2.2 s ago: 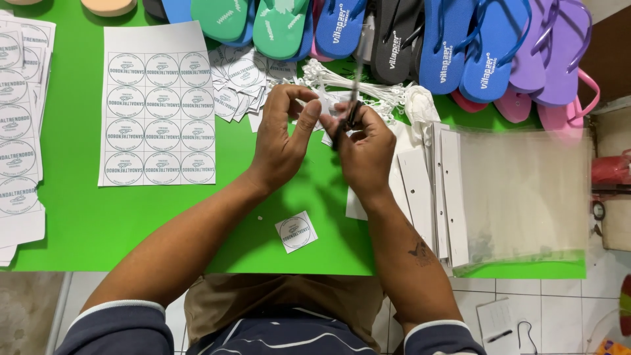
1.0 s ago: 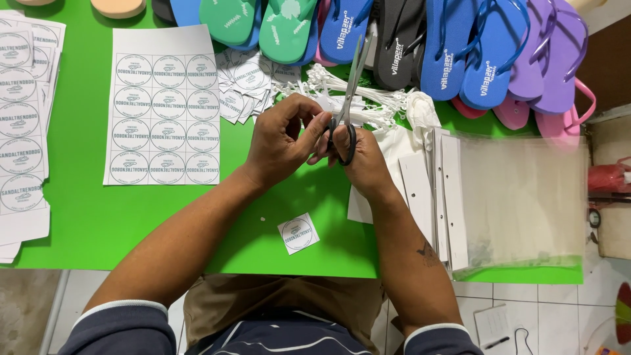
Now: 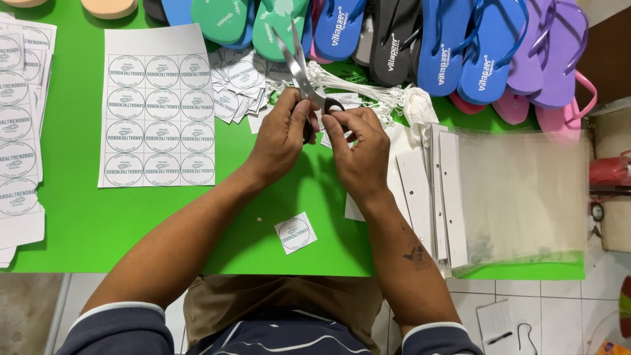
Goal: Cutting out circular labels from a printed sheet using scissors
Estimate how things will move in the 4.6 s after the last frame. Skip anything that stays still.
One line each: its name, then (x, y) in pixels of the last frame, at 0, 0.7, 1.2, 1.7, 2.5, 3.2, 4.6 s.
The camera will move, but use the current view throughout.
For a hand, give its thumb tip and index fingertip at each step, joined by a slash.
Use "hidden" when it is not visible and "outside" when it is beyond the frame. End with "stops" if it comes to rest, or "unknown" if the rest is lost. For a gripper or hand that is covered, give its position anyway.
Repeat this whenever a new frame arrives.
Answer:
black-handled scissors: (306, 86) (334, 106) (333, 116) (331, 112) (332, 112) (342, 107) (336, 109)
left hand: (305, 101)/(317, 111) (335, 128)/(279, 63) (321, 118)/(294, 110) (310, 104)/(294, 117) (316, 111)/(293, 118) (338, 112)/(281, 37) (332, 124)/(310, 79)
right hand: (326, 117)/(329, 117) (347, 115)/(348, 121) (349, 116)/(359, 123) (334, 116)/(349, 108) (341, 114)/(347, 111) (348, 106)/(352, 102) (351, 114)/(355, 110)

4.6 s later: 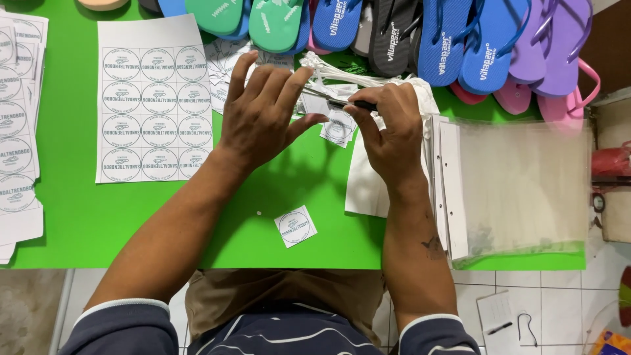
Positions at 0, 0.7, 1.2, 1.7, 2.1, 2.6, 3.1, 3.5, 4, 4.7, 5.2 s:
black-handled scissors: (333, 100) (329, 103) (329, 101) (333, 105) (329, 103) (331, 102) (346, 96) (337, 76) (330, 79) (395, 78) (399, 76)
left hand: (330, 115)/(307, 69) (319, 101)/(292, 114) (317, 96)/(288, 102) (319, 102)/(291, 112) (318, 95)/(292, 107) (318, 94)/(294, 109) (332, 116)/(259, 30) (328, 111)/(333, 109) (331, 109)/(328, 109) (328, 120)/(326, 126) (310, 212)/(319, 182)
right hand: (349, 105)/(353, 101) (335, 109)/(350, 102) (330, 104)/(349, 103) (337, 109)/(352, 108) (334, 105)/(348, 107) (335, 103)/(349, 107) (359, 107)/(371, 96) (352, 97)/(390, 82) (325, 109)/(348, 94) (359, 86)/(360, 99) (362, 85)/(353, 117)

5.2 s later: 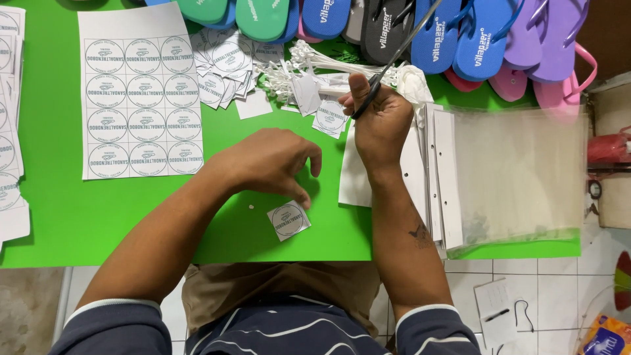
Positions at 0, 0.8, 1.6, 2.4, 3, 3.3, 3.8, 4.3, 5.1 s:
black-handled scissors: (390, 63) (398, 82) (352, 64) (346, 72) (379, 67) (322, 89) (296, 108) stops
single paper label with round logo: (289, 220) (316, 118) (311, 87) (278, 63) (307, 98) (262, 55) stops
left hand: (303, 204)/(312, 174) (319, 128)/(305, 73) (303, 79)/(293, 79) (285, 72)/(282, 70) (316, 98)/(311, 101) (268, 58)/(267, 60) (267, 57)/(262, 68) (267, 57)/(264, 67) (267, 59)/(260, 75)
right hand: (353, 73)/(345, 106) (325, 93)/(347, 73) (324, 96)/(351, 78) (311, 101)/(316, 112) (326, 90)/(330, 95) (318, 119)/(301, 136) (295, 140)/(295, 159) stops

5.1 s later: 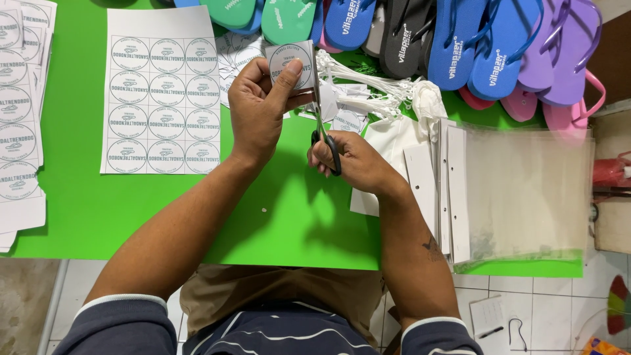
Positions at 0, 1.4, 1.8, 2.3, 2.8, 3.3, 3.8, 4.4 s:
left hand: (296, 67)/(287, 82) (294, 65)/(287, 76) (292, 64)/(283, 81) (285, 58)/(280, 70) (288, 57)/(285, 63) (287, 59)/(288, 66) (289, 59)/(291, 69) (292, 61)/(291, 75)

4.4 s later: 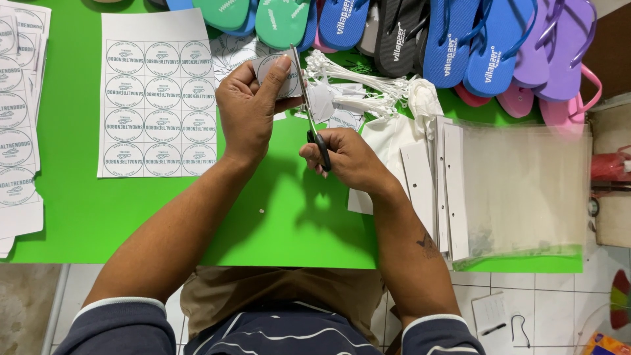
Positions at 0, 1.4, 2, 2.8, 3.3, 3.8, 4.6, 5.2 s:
black-handled scissors: (309, 111) (407, 93) (340, 102) (320, 116) stops
single paper label with round logo: (277, 76) (326, 94) (288, 63) stops
left hand: (285, 62)/(285, 75) (342, 107)/(332, 99) (298, 71)/(289, 79) (298, 71)/(281, 93) (300, 71)/(286, 91) (298, 71)/(288, 88) (296, 71)/(283, 89) (294, 71)/(280, 90)
right hand: (299, 149)/(312, 166) (346, 101)/(372, 95) (320, 126)/(311, 143) (310, 146)/(312, 162) (310, 144)/(312, 163) (309, 143)/(314, 163) (308, 144)/(317, 165) (307, 144)/(318, 166)

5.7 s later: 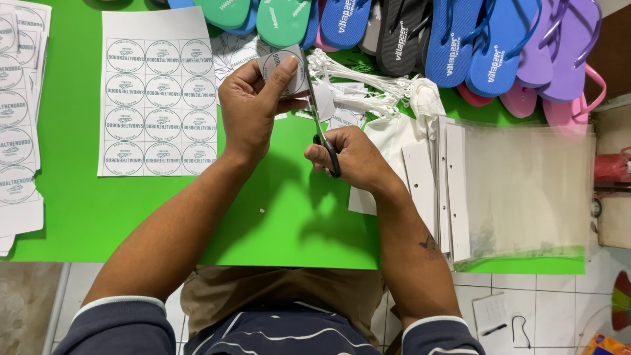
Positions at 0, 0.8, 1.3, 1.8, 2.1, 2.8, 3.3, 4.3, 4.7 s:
black-handled scissors: (315, 115) (314, 115) (314, 115) (315, 114) (315, 114) (314, 113) (394, 93) (390, 89) (386, 76)
single paper label with round logo: (283, 71) (280, 72) (280, 73) (283, 76) (284, 76) (282, 75) (309, 103) (321, 100) (258, 68)
left hand: (292, 64)/(292, 73) (290, 63)/(290, 72) (289, 64)/(290, 71) (294, 67)/(291, 82) (294, 67)/(291, 82) (293, 67)/(293, 78) (335, 110)/(314, 69) (327, 102)/(311, 66) (262, 60)/(251, 44)
right hand: (304, 149)/(319, 166) (302, 150)/(324, 168) (302, 151)/(330, 168) (304, 148)/(325, 167) (303, 149)/(323, 168) (301, 149)/(324, 168) (330, 108)/(357, 97) (339, 109)/(370, 101) (349, 99)/(361, 97)

